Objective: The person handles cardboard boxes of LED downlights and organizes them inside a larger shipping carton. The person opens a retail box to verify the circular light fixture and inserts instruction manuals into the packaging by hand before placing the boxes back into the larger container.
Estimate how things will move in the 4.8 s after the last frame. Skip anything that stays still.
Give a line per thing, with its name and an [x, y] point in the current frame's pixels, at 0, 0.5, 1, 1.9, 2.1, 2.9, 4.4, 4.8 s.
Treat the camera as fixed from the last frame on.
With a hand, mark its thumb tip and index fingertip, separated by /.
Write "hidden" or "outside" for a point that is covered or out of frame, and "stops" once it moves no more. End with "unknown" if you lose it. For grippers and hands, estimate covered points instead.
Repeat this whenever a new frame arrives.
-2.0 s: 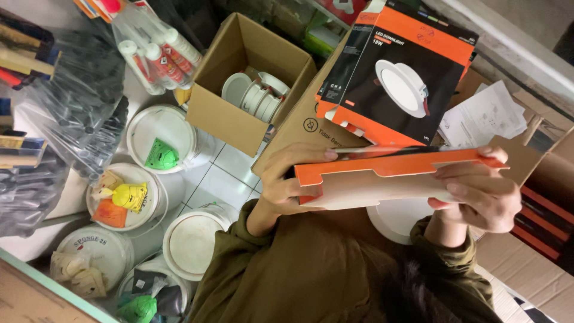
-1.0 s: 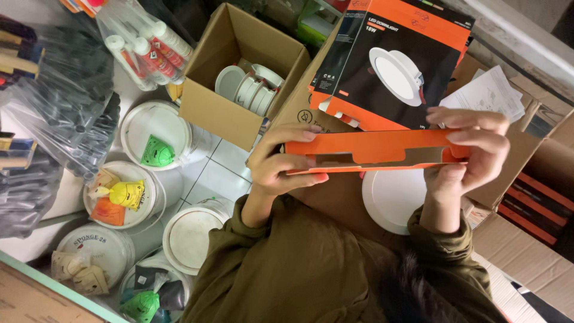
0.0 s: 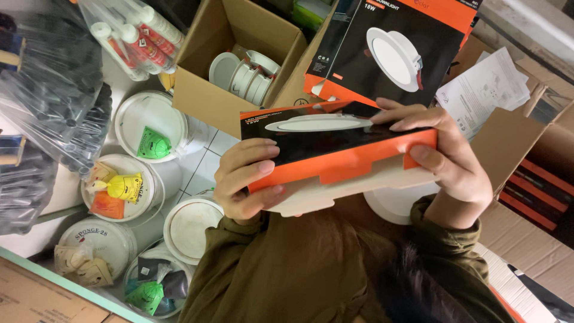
black and orange 12W downlight box: [339, 153] [340, 140] [345, 142] [347, 139] [349, 139] [344, 139] [348, 130] [341, 125]
left hand: [291, 191]/[278, 184] [280, 171]/[260, 138] [287, 153]/[269, 143] [282, 152]/[270, 140] [290, 156]/[269, 136] [321, 158]/[269, 134] [274, 165]/[256, 137] [270, 153]/[259, 133]
right hand: [416, 147]/[399, 128] [416, 151]/[411, 125] [408, 135]/[419, 123] [400, 135]/[425, 130] [403, 136]/[430, 129] [400, 143]/[427, 147] [389, 144]/[430, 78] [415, 114]/[413, 80]

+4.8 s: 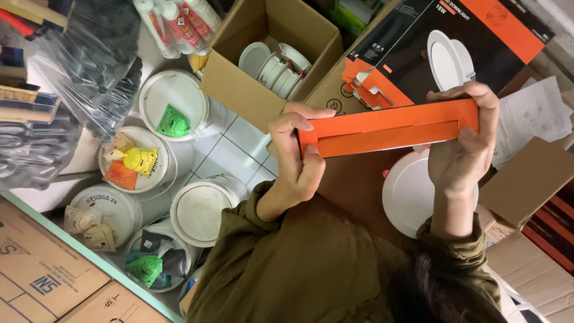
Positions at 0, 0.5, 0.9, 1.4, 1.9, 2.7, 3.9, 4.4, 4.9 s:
black and orange 12W downlight box: [387, 128] [382, 131] [382, 132] [387, 138] [376, 140] [398, 78] [397, 124] [387, 160] [381, 148]
left hand: [309, 146]/[305, 124] [305, 140]/[304, 125] [306, 138]/[302, 124] [319, 144]/[310, 130] [310, 135]/[297, 119] [333, 118]/[268, 50] [332, 154]/[320, 102] [335, 170]/[338, 135] [339, 165]/[336, 122]
right hand: [465, 127]/[467, 92] [455, 134]/[457, 110] [454, 136]/[455, 119] [463, 136]/[459, 121] [407, 164]/[432, 119] [485, 136]/[480, 91] [473, 167]/[529, 113] [485, 131]/[473, 122] [415, 164]/[443, 113]

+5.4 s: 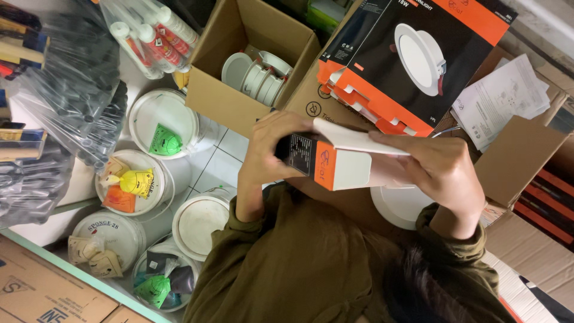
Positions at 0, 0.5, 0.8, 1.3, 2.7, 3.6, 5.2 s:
black and orange 12W downlight box: [350, 158] [351, 136] [342, 144] [329, 134] [339, 136] [335, 152] [335, 122]
large round white LED downlight: [402, 202] [402, 202] [402, 202] [402, 202] [402, 202] [402, 202] [504, 82]
left hand: [319, 165]/[307, 122] [319, 138]/[310, 99] [282, 138]/[298, 103] [247, 113]/[219, 81] [321, 155]/[298, 99] [276, 129]/[280, 104] [297, 96]/[278, 73]
right hand: [406, 153]/[385, 135] [382, 141]/[381, 108] [382, 154]/[375, 120] [389, 177]/[366, 131] [418, 165]/[410, 161] [416, 189]/[404, 155] outside

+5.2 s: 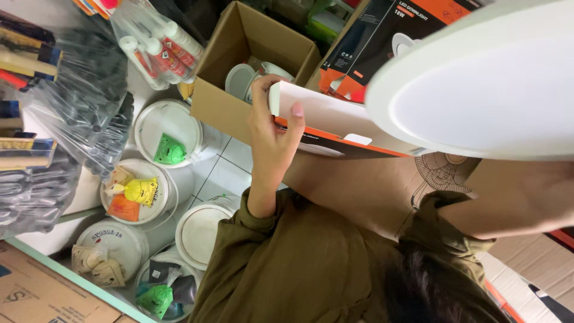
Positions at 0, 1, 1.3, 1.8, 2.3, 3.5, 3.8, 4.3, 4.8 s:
black and orange 12W downlight box: [336, 126] [326, 115] [323, 115] [338, 118] [339, 118] [354, 125] [355, 120] [361, 120] [362, 128]
large round white LED downlight: [493, 85] [442, 129] [402, 128] [342, 115] [338, 123] [348, 131] [346, 124] [344, 119] hidden
left hand: [299, 102]/[282, 81] [311, 101]/[294, 77] [302, 106]/[290, 70] [333, 126]/[296, 76] [286, 113]/[252, 76] [308, 127]/[298, 129] [307, 123]/[298, 129] [315, 123]/[266, 84] [304, 117]/[299, 103]
right hand: [571, 131]/[573, 117] [474, 141]/[490, 110] [447, 141]/[466, 121] [361, 140]/[349, 121] [414, 141]/[412, 129] [426, 121]/[423, 108] [390, 111]/[416, 68] [370, 135]/[367, 124] [402, 154]/[391, 150]

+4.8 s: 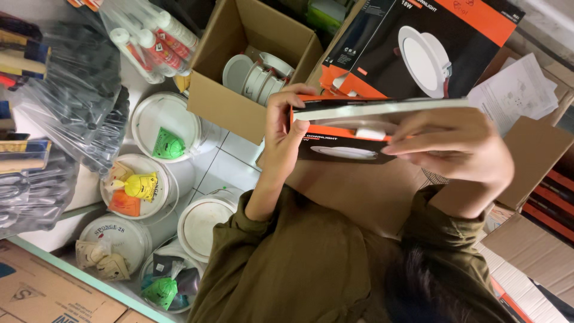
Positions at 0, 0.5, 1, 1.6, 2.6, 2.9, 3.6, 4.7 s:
left hand: [306, 120]/[301, 104] [311, 112]/[304, 99] [311, 108]/[313, 102] [314, 110]/[308, 99] [310, 94]/[313, 77] [307, 93]/[309, 73] [358, 101]/[322, 69] [331, 104]/[315, 101]
right hand: [409, 157]/[398, 153] [398, 123]/[390, 83] [411, 104]/[398, 92] [423, 122]/[402, 92] [422, 136]/[390, 112] [420, 125]/[387, 106] [399, 128]/[380, 105] [386, 135]/[369, 131]

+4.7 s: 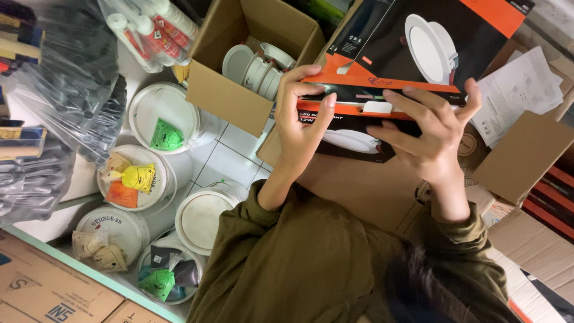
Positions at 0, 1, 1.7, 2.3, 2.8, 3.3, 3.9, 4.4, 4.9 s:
black and orange 12W downlight box: [370, 119] [371, 121] [373, 127] [377, 127] [374, 127] [371, 123] [374, 123] [379, 125] [379, 128]
left hand: [333, 96]/[318, 92] [331, 99]/[318, 97] [336, 113]/[321, 115] [338, 105]/[330, 102] [347, 119]/[326, 109] [348, 120]/[326, 81] [344, 128]/[318, 88] [347, 144]/[327, 120] [352, 147]/[326, 128]
right hand: [389, 128]/[372, 124] [424, 109]/[424, 96] [391, 129]/[427, 114] [453, 137]/[423, 108] [411, 154]/[412, 121] [378, 127]/[383, 113] [377, 129]/[400, 104] [376, 143]/[376, 112] [370, 147]/[387, 122]

